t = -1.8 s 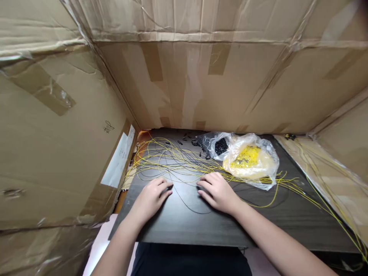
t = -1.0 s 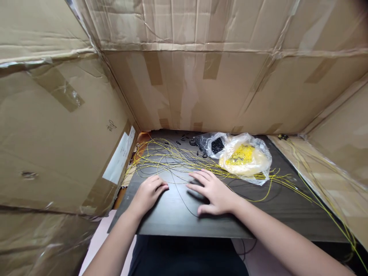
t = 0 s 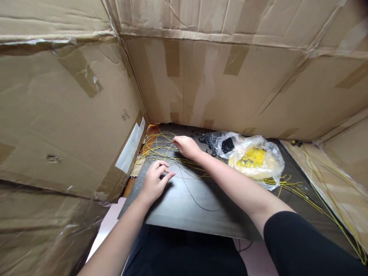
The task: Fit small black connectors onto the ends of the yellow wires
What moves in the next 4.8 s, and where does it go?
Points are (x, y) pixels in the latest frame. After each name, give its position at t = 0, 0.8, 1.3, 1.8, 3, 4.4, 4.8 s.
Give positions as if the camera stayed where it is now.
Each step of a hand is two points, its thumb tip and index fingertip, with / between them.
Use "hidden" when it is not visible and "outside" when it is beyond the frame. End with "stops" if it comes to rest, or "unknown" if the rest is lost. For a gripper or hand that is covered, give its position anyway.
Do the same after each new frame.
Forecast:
thin yellow wire: (192, 198) (204, 193) (211, 200) (208, 198) (204, 200) (201, 198) (207, 190)
small black connector: (173, 142) (208, 158) (207, 162) (213, 162) hidden hidden hidden
left hand: (173, 172)/(170, 176) (212, 160)/(206, 164) (206, 160)/(207, 168) (202, 159)/(198, 162) (200, 157)/(196, 160) (201, 159)/(199, 163) (203, 138)/(201, 143)
right hand: (175, 144)/(173, 145) (209, 166)/(209, 158) (212, 169)/(207, 163) (218, 162)/(215, 160) (234, 146)/(231, 144) (210, 161)/(204, 163) (205, 156)/(194, 164)

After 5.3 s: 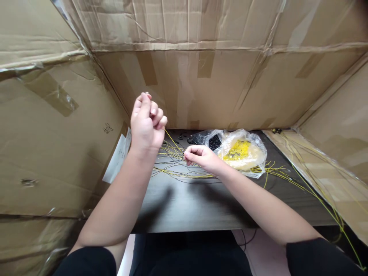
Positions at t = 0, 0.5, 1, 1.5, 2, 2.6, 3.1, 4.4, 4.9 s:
thin yellow wire: (174, 143) (170, 137) (206, 144) (209, 156) (198, 162) (194, 166) (196, 164) (192, 162) (202, 158)
left hand: (145, 89)/(151, 97) (105, 91)/(112, 99) (120, 119)/(123, 125) (135, 134)/(135, 139) (190, 157)/(188, 160) (195, 165)/(194, 168) (197, 167)/(197, 170) (188, 159)/(187, 156) (187, 160)/(189, 158)
right hand: (184, 155)/(185, 161) (207, 152)/(211, 158) (276, 140)/(277, 146) (282, 139)/(285, 141) (211, 158)/(207, 153) (197, 168)/(194, 165) (198, 166)/(196, 165) (199, 162)/(200, 165) (227, 130)/(227, 140)

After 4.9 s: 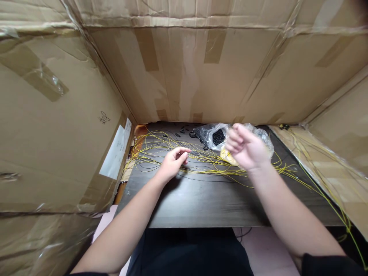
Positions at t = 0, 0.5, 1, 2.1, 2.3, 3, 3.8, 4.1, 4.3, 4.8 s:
thin yellow wire: (206, 153) (204, 156) (197, 155) (195, 164) (195, 163) (196, 163) (196, 162) (190, 143) (200, 137) (222, 139)
left hand: (189, 154)/(191, 152) (192, 160)/(194, 159) (188, 154)/(192, 156) (195, 167)/(195, 169) (194, 166)/(195, 165) (195, 165)/(196, 163) (193, 164)/(194, 162) (156, 143)/(157, 145) (144, 142)/(144, 143) (139, 146)/(135, 147)

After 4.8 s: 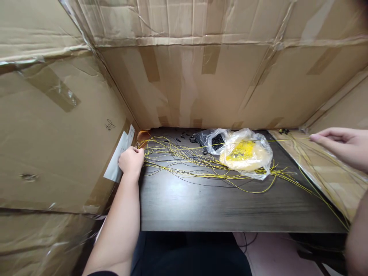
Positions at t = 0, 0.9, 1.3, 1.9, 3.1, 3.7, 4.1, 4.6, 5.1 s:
thin yellow wire: (221, 144) (204, 160) (204, 155) (200, 164) (197, 162) stops
left hand: (141, 151)/(138, 152) (191, 163)/(189, 166) (193, 169)/(190, 164) (197, 169)/(193, 176) (196, 166)/(194, 170) (198, 167)/(198, 168) (197, 167)/(196, 168) (197, 167)/(193, 169) (197, 166)/(196, 167)

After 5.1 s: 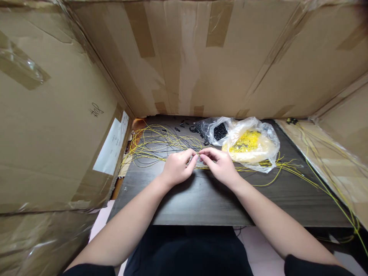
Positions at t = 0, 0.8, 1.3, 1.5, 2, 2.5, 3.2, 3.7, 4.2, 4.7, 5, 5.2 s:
left hand: (197, 158)/(196, 160) (198, 157)/(197, 160) (198, 158)/(197, 161) (198, 158)/(197, 161) (199, 159)/(198, 162) (198, 162)/(193, 169) (200, 162)/(193, 169) (200, 160)/(191, 168) stops
right hand: (202, 157)/(199, 156) (200, 157)/(201, 160) (204, 155)/(205, 159) (206, 155)/(206, 158) (204, 158)/(201, 159) (202, 159)/(202, 162) (202, 160)/(203, 163) (202, 160)/(203, 163) (200, 164)/(199, 155) (203, 161)/(201, 159) (200, 164)/(197, 154) (203, 161)/(200, 160)

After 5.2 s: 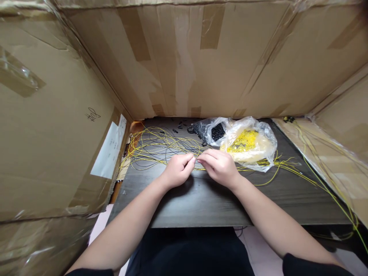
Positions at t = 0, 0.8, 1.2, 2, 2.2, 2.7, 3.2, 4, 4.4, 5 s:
left hand: (195, 160)/(187, 169) (197, 161)/(196, 169) (200, 161)/(194, 169) (199, 166)/(195, 173) (198, 164)/(194, 171) (200, 167)/(196, 173) (197, 164)/(195, 170) (198, 166)/(197, 170) (197, 164)/(196, 167) (196, 163)/(197, 162)
right hand: (200, 162)/(197, 162) (202, 162)/(199, 165) (201, 162)/(199, 164) (204, 158)/(209, 168) (203, 164)/(201, 159) (202, 162)/(204, 167) (202, 164)/(201, 159) (204, 159)/(211, 168) (201, 164)/(199, 163) (201, 163)/(200, 163)

